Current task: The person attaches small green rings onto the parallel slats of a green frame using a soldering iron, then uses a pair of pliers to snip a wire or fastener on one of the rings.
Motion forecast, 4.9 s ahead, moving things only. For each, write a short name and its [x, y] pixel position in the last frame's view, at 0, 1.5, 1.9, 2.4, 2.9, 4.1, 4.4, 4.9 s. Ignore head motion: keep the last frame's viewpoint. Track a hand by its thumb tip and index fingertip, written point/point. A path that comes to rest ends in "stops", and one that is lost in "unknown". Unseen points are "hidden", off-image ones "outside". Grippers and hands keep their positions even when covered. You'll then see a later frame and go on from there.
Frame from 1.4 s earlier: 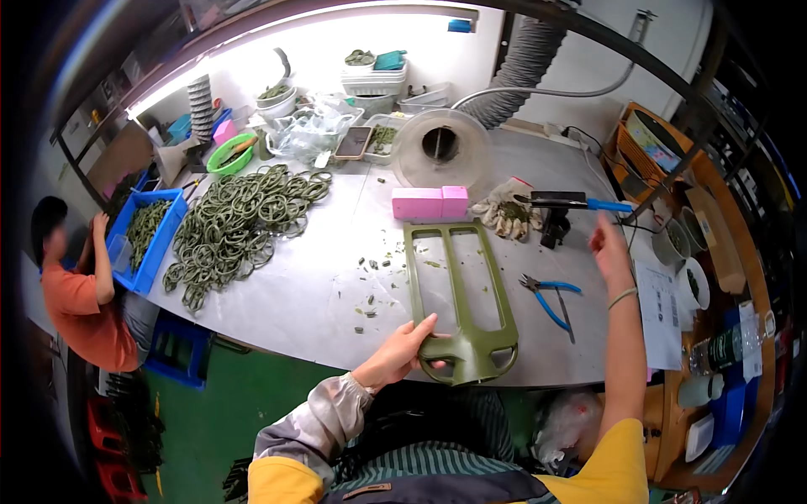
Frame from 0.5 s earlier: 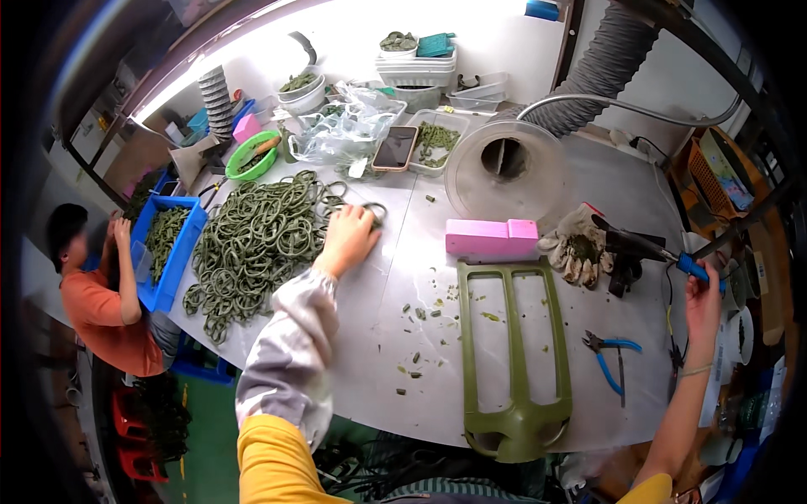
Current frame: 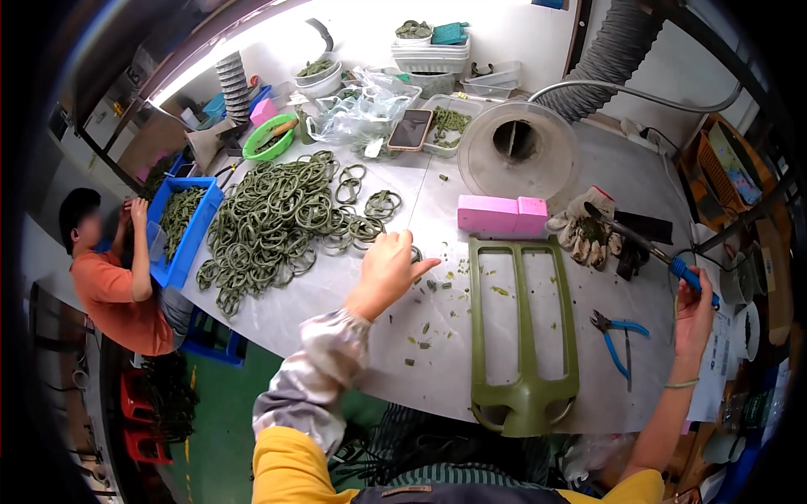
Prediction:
blue-handled soldering iron: [662, 257] [551, 276] [550, 275] [566, 290] [566, 292] [568, 300] [569, 297] [561, 289]
small green ring: [409, 255] [477, 231] stops
small green ring: hidden hidden hidden hidden [381, 193] [395, 266] [446, 257] [476, 241]
left hand: [426, 258]/[408, 245] [469, 240]/[472, 229] [468, 239]/[472, 229] [464, 224]/[460, 211] [389, 197]/[379, 193] [402, 267]/[404, 259] [448, 264]/[449, 252] [475, 247]/[474, 235]
right hand: [704, 274]/[694, 268] [602, 280]/[586, 280] [601, 278]/[584, 279] [621, 286]/[605, 289] [625, 288]/[610, 291] [629, 298]/[613, 300] [625, 297]/[610, 297] unknown

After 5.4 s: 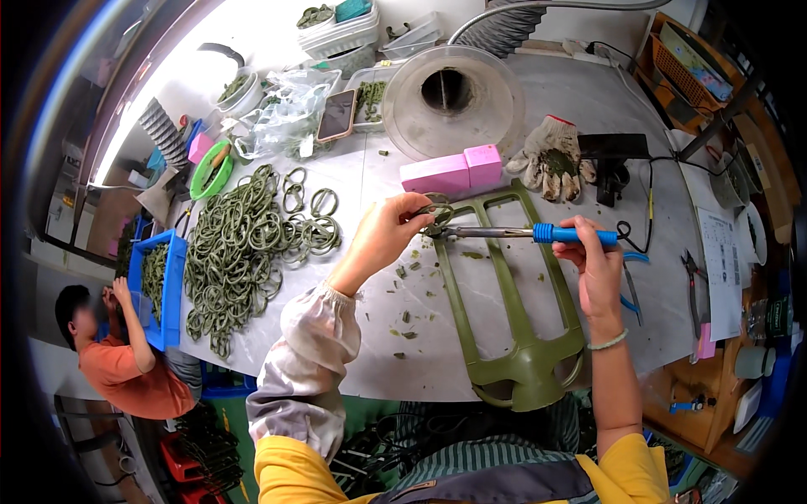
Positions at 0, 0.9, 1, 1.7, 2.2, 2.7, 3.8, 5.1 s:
blue-handled soldering iron: [526, 233] [555, 251] [555, 251] [531, 243] [550, 251] [545, 261] [538, 253] [557, 275]
small green ring: [324, 203] [357, 196] [365, 200] [439, 227] stops
small green ring: hidden hidden hidden hidden hidden [323, 230] [438, 237] [439, 243]
left hand: [431, 219]/[429, 208] [346, 188]/[335, 181] [355, 198]/[346, 187] [437, 232]/[431, 219] [436, 235]/[431, 222] [316, 231]/[319, 224] [434, 245]/[432, 231] [348, 239]/[340, 235]
right hand: [584, 221]/[568, 225] [619, 230]/[602, 236] [618, 230]/[602, 236] [592, 228]/[576, 232] [612, 229]/[597, 236] [613, 235]/[599, 243] [597, 235]/[582, 241] [625, 248]/[610, 255]

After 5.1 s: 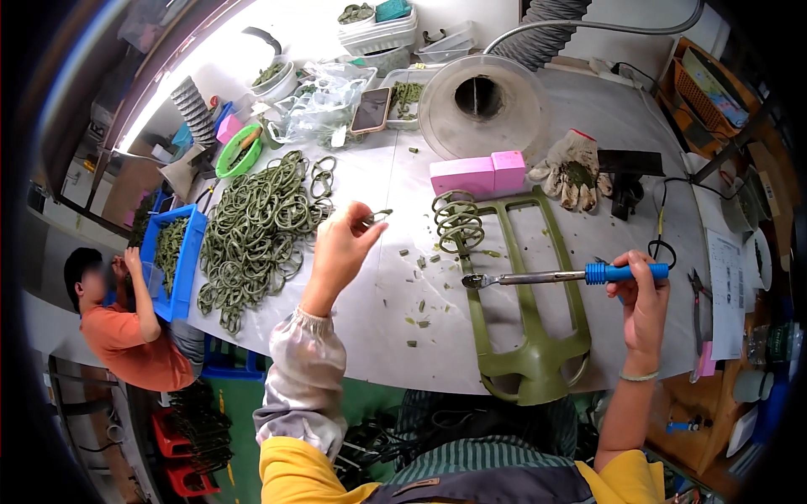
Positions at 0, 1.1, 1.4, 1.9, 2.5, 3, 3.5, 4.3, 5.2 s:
blue-handled soldering iron: [571, 276] [560, 265] [558, 264] [575, 270] [575, 285] [578, 284] [572, 278] [583, 281] [579, 294]
small green ring: [376, 217] [468, 246] stops
small green ring: hidden [352, 229] [352, 229] [352, 229] [367, 232] [370, 234] [462, 262] [465, 262] [469, 265]
left hand: [377, 226]/[370, 221] [466, 253]/[463, 239] [465, 253]/[462, 240] [463, 253]/[459, 240] [372, 248]/[361, 241] [375, 240]/[368, 238] [463, 269]/[460, 253] [465, 269]/[461, 254] [379, 283]/[371, 244]
right hand: [635, 255]/[622, 261] [616, 252]/[602, 257] [612, 250]/[599, 256] [634, 251]/[620, 257] [638, 260]/[625, 266] [643, 260]/[629, 267] [632, 260]/[620, 266] [643, 258]/[630, 265] [644, 265]/[631, 274]

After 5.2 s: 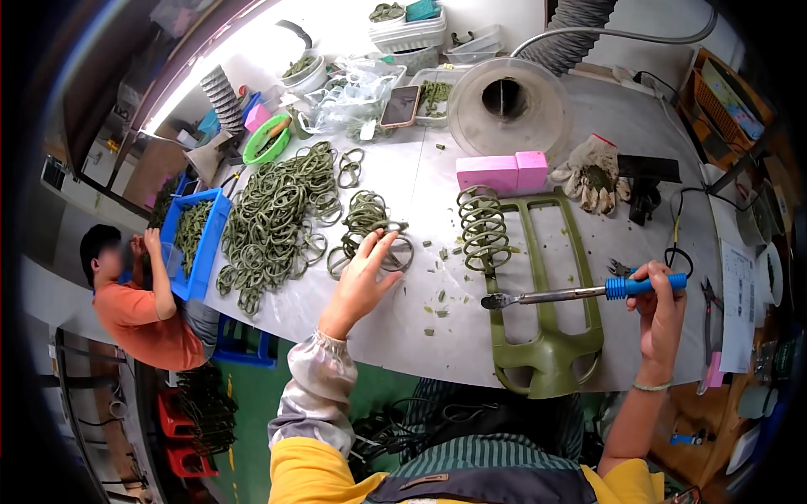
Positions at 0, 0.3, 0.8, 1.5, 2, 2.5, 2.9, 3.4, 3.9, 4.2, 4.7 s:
blue-handled soldering iron: [593, 291] [597, 294] [600, 293] [588, 287] [580, 282] [605, 295] [608, 302] [603, 301] [586, 296] [582, 296] [606, 305]
small green ring: hidden [376, 260] [435, 269] [491, 268] stops
small green ring: hidden [400, 235] [400, 235] [400, 235] [400, 235] [400, 235] [398, 227] [454, 285] [495, 284] stops
left hand: [398, 273]/[392, 234] [394, 273]/[388, 256] [425, 273]/[424, 259] [487, 274]/[486, 260] [488, 276]/[485, 262] [487, 274]/[486, 259] [385, 242]/[389, 233] [445, 295]/[448, 281] [490, 291]/[489, 276] stops

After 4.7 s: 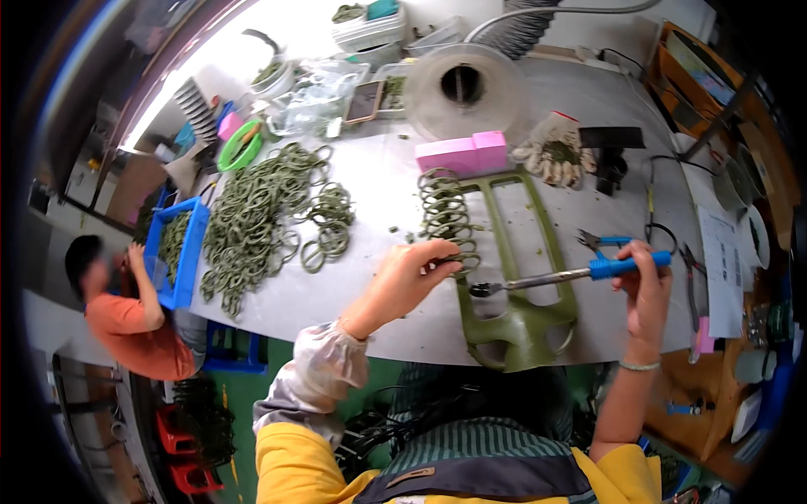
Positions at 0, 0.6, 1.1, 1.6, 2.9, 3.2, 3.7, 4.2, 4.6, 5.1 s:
blue-handled soldering iron: [576, 273] [574, 283] [578, 285] [563, 280] [584, 291] [583, 291] [562, 290] [573, 290] [607, 293] [611, 271]
small green ring: hidden [330, 243] [371, 248] [460, 279] stops
small green ring: hidden hidden hidden [343, 253] [337, 242] [409, 282] [463, 295] stops
left hand: [457, 267]/[457, 253] [345, 248]/[340, 246] [368, 261]/[364, 254] [456, 284]/[456, 270] [347, 244]/[340, 245] [400, 291]/[402, 279] [460, 302]/[460, 286] [460, 301]/[458, 286] [389, 240]/[386, 235] [355, 242]/[353, 231]
right hand: [638, 245]/[627, 252] [639, 251]/[629, 258] [643, 253]/[633, 262] [625, 253]/[612, 263] [649, 257]/[638, 266] [646, 260]/[636, 267] [624, 259]/[611, 270] [635, 259]/[622, 269] [671, 261]/[660, 265] [676, 247]/[665, 253]

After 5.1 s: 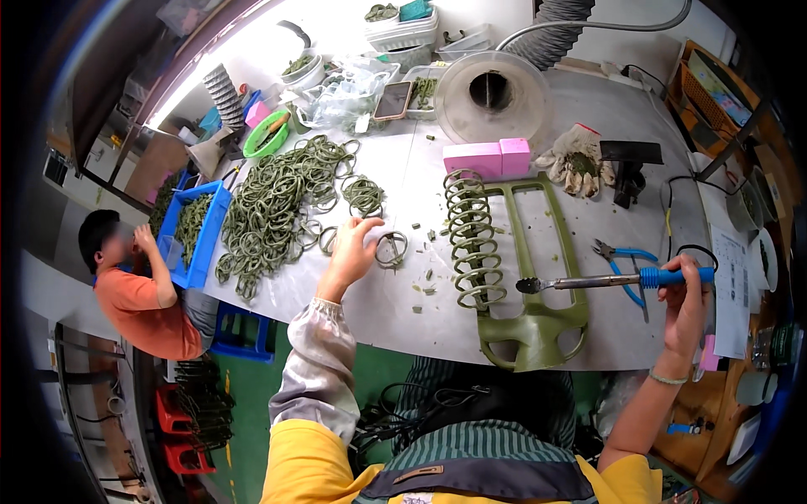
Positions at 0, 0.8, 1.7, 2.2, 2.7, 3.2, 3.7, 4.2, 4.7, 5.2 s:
blue-handled soldering iron: [624, 280] [618, 221] [583, 199] [582, 200] [610, 212] [606, 215] [613, 217] [602, 212] [590, 208] [587, 207]
small green ring: [390, 248] [466, 171] [511, 169] [511, 170] [511, 171] [511, 176] [511, 176] [511, 176] hidden hidden
small green ring: hidden hidden hidden hidden hidden hidden [352, 212] [500, 177] [512, 181] [512, 183]
left hand: [377, 235]/[376, 225] [454, 174]/[445, 163] [505, 173]/[506, 166] [506, 174]/[506, 166] [508, 168]/[505, 157] [354, 197]/[340, 200] [357, 214]/[355, 205] [491, 184]/[489, 166] [512, 184]/[512, 175] [510, 185]/[511, 176]
right hand: [687, 259]/[677, 265] [674, 213]/[664, 217] [632, 193]/[620, 199] [631, 193]/[619, 199] [659, 201]/[647, 208] [658, 203]/[648, 210] [664, 205]/[654, 214] [652, 202]/[643, 207] [638, 199]/[626, 206] [635, 200]/[624, 206]

